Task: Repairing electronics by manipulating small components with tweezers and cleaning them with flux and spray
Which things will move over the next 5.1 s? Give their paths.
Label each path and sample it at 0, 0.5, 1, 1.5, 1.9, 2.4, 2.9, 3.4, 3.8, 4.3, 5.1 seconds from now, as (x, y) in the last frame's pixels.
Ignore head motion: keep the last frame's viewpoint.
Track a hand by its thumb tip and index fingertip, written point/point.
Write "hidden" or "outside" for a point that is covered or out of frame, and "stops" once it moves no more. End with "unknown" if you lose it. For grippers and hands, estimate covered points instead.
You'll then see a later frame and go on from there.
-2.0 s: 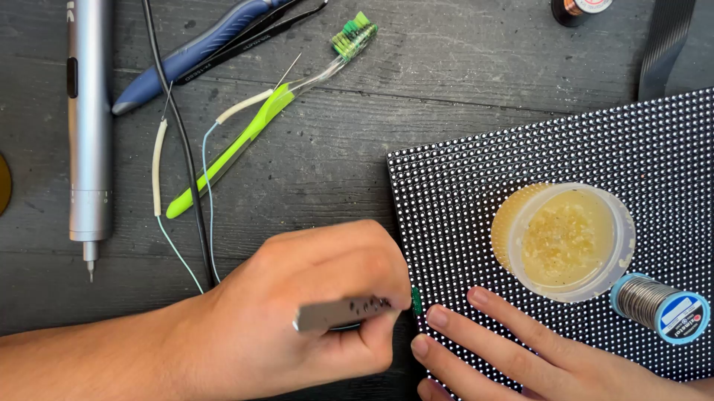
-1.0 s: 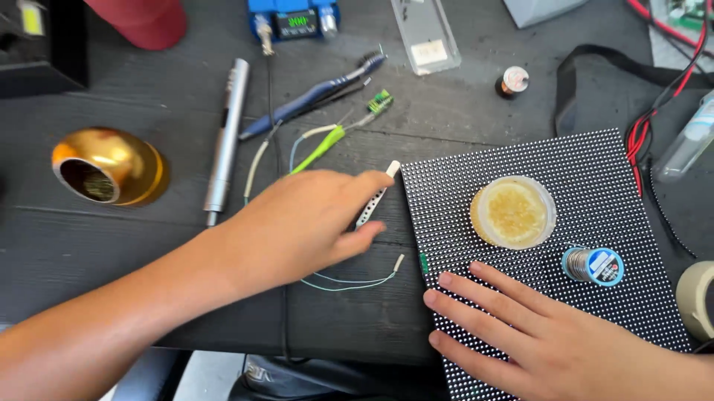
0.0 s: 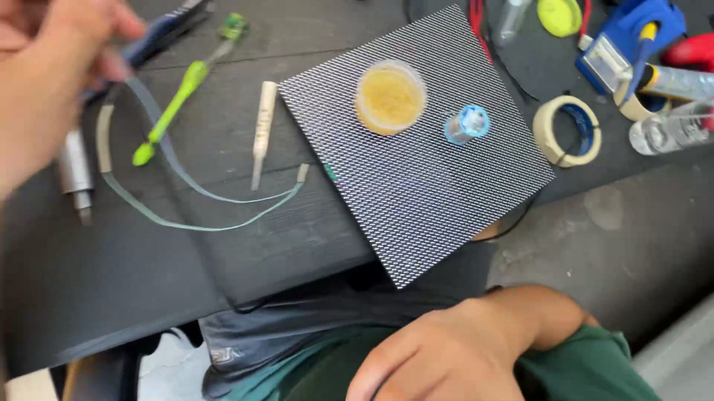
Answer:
light blue wire with needle probes: (212, 197) (180, 160) (168, 123) (175, 140) (188, 171) (260, 275) (313, 326) (304, 301) (327, 295) (368, 278) (242, 243)
left hand: outside/(133, 34) outside outside outside outside (214, 101)/(255, 112) (334, 214)/(345, 173) (343, 224)/(345, 215) (358, 249)/(367, 227) (344, 209)/(351, 203) (286, 108)/(303, 98)
right hand: (400, 392)/(330, 397) (114, 256)/(87, 232) (139, 209)/(137, 216) (178, 239)/(177, 232) (181, 253)/(200, 256) (389, 304)/(397, 307) (406, 293)/(405, 297) (390, 240)/(377, 208) (367, 242)/(372, 224) (355, 217)/(345, 195) (340, 187)/(341, 194)

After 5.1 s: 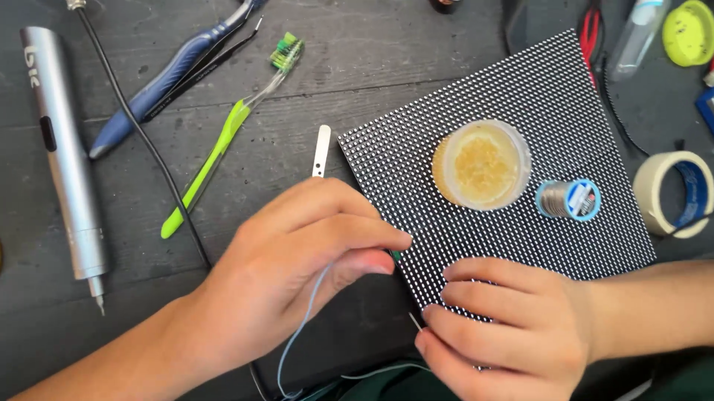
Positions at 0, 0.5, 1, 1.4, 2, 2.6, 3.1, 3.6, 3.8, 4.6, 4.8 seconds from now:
light blue wire with needle probes: (288, 351) (324, 295) (343, 274) (349, 277) (363, 283) (366, 282) (363, 289) (366, 286) stops
left hand: (381, 262)/(403, 241) (376, 226)/(394, 218) (380, 223)/(398, 210) (378, 223)/(394, 227) (381, 232)/(397, 239) (383, 230)/(396, 242) (386, 241)/(401, 245) (387, 235)/(401, 246) stops
right hand: (435, 345)/(433, 346) (398, 302)/(382, 296) (410, 275)/(388, 275) (418, 261)/(398, 260) (430, 254)/(409, 263) (430, 255)/(409, 260) (430, 260)/(409, 262) (427, 257)/(410, 263) (423, 259)/(407, 262) stops

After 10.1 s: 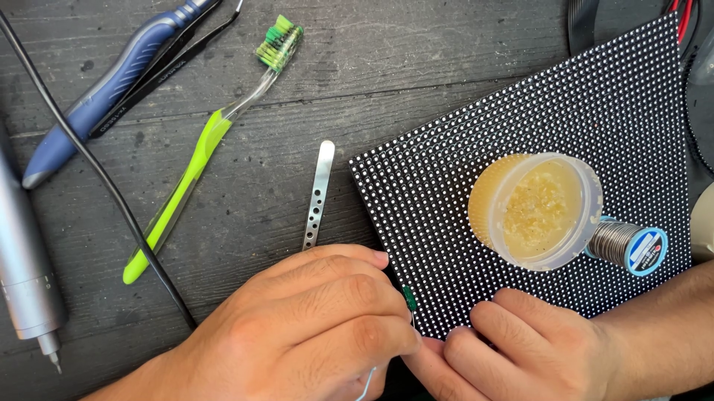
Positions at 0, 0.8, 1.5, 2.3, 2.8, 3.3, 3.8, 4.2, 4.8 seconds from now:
left hand: (390, 338)/(406, 349) (391, 339)/(407, 351) (389, 336)/(407, 351) (389, 330)/(409, 344) (390, 324)/(407, 341) (393, 327)/(408, 341) (387, 319)/(405, 340) (392, 330)/(408, 347) (389, 331)/(411, 347)

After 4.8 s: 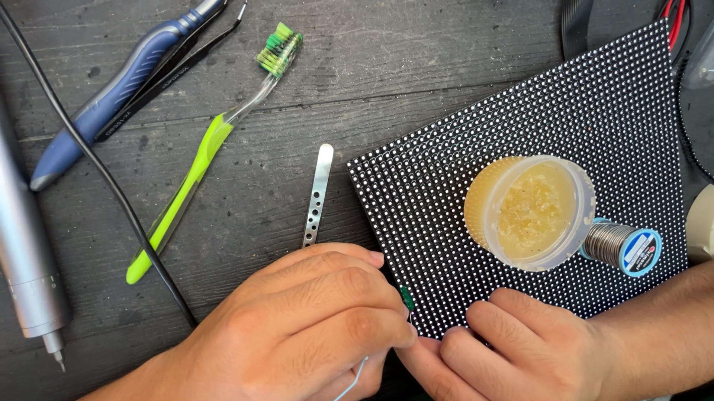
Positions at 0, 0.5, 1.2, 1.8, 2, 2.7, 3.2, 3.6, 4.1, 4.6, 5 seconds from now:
silver perforated tweezers: (316, 205) (316, 205) (316, 205) (316, 205) (316, 205) (316, 205) (316, 205) (316, 205) (316, 205) (316, 205) (304, 263)
light blue wire with needle probes: (357, 381) (358, 382) (359, 381) (351, 375) (349, 374) (352, 375) (337, 361) (277, 388) outside outside outside
left hand: (385, 328)/(406, 343) (384, 324)/(405, 346) (384, 325)/(402, 345) (391, 328)/(403, 336) (392, 329)/(403, 335) (395, 331)/(405, 336) (387, 327)/(395, 305) (319, 349)/(362, 349) (68, 225)/(104, 223) (255, 338)/(256, 308) (302, 307)/(303, 270)
right hand: (450, 331)/(424, 334) (449, 333)/(423, 333) (444, 336)/(423, 339) (439, 337)/(416, 337) (435, 339)/(414, 336) (418, 350)/(404, 335) (415, 359)/(392, 350) outside/(381, 387) outside outside outside

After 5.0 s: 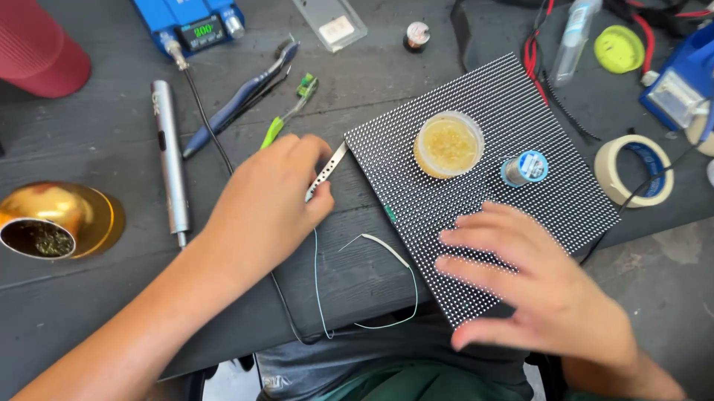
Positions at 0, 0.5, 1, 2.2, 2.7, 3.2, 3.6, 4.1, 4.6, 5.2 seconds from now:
silver perforated tweezers: (325, 174) (323, 172) (340, 144) (302, 100) (300, 111) (301, 121) (302, 146) (341, 197) (348, 243) (351, 269)
light blue wire with needle probes: (328, 334) (328, 334) (320, 351) outside (707, 89) outside (648, 11) (560, 54) (560, 54) hidden
left hand: (324, 188)/(324, 168) (317, 194)/(317, 170) (292, 187)/(295, 187) (278, 174)/(306, 143) (303, 167)/(323, 138) (328, 174)/(339, 144) (331, 163)/(328, 165) (366, 191)/(375, 184) (368, 191)/(368, 177) (362, 180)/(362, 176)
right hand: (449, 347)/(438, 268) outside/(349, 378) outside/(307, 378) unknown

